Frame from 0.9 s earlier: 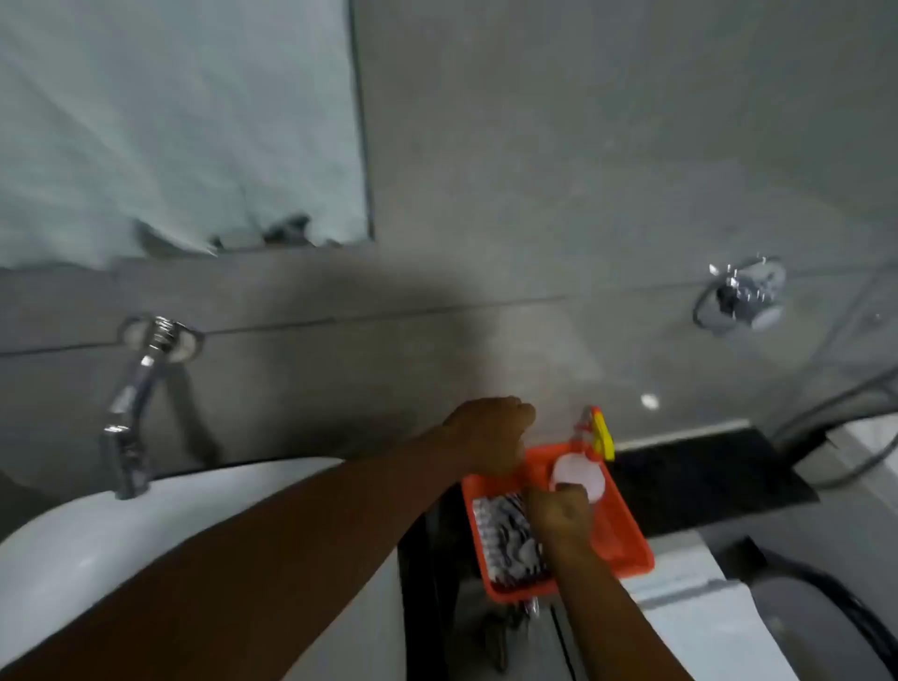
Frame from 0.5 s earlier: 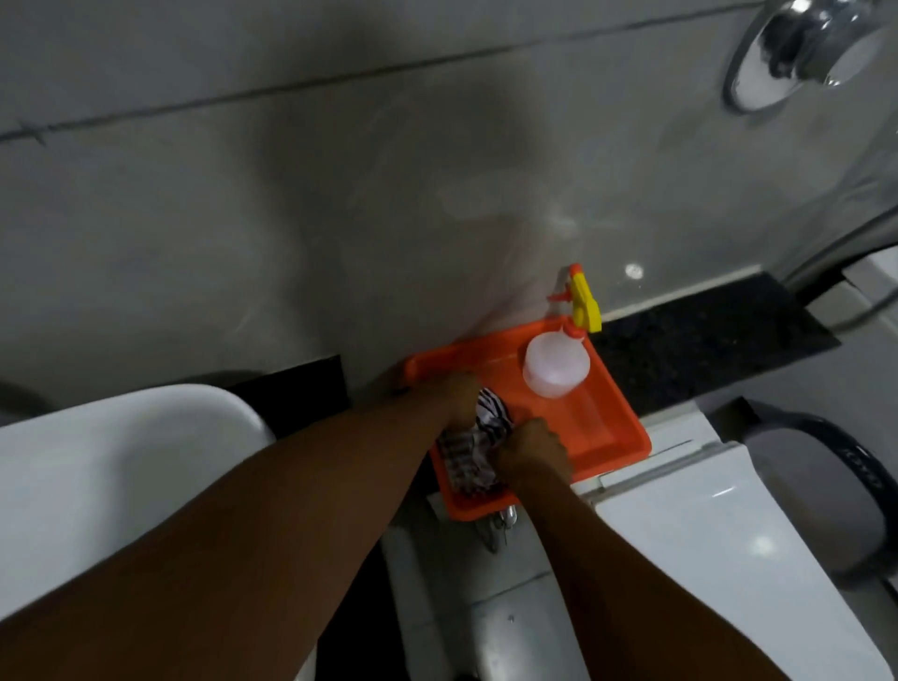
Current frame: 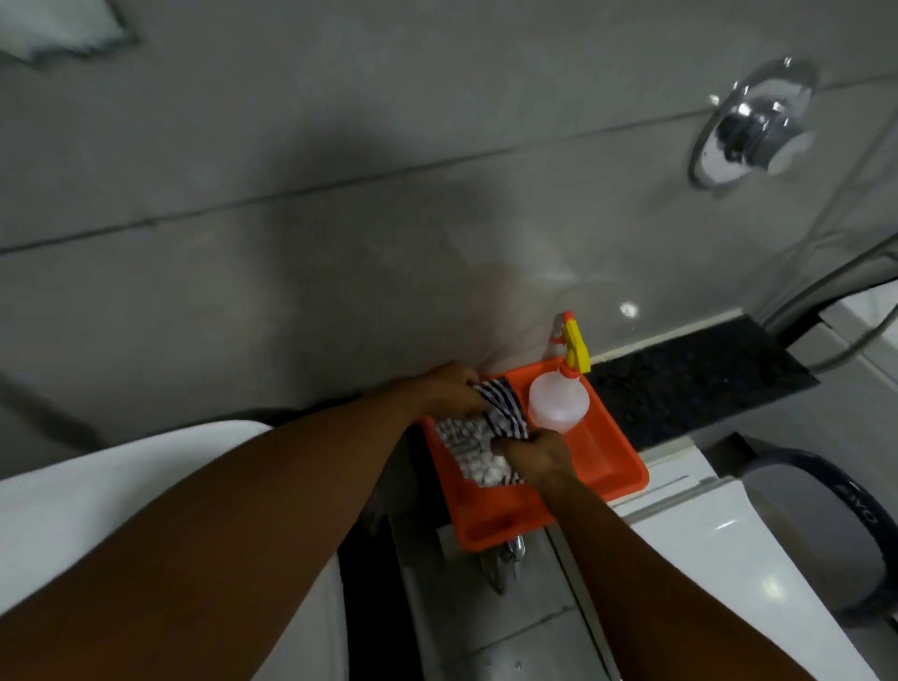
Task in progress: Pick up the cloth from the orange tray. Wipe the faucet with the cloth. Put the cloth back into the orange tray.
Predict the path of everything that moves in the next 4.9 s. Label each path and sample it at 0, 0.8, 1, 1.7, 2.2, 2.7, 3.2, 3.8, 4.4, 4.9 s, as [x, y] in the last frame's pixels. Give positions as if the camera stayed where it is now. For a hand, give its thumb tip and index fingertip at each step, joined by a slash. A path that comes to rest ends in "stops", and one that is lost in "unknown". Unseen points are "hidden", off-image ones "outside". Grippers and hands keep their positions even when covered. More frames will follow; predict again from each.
black and white checked cloth: [481, 434] outside outside outside outside outside outside outside outside outside
left hand: [485, 413]/[483, 408] outside outside outside outside outside outside outside outside outside
right hand: [493, 446]/[503, 440] outside outside [88, 246]/outside [99, 246]/outside [96, 249]/outside [101, 249]/outside [106, 249]/[21, 152] [91, 270]/[15, 151] outside

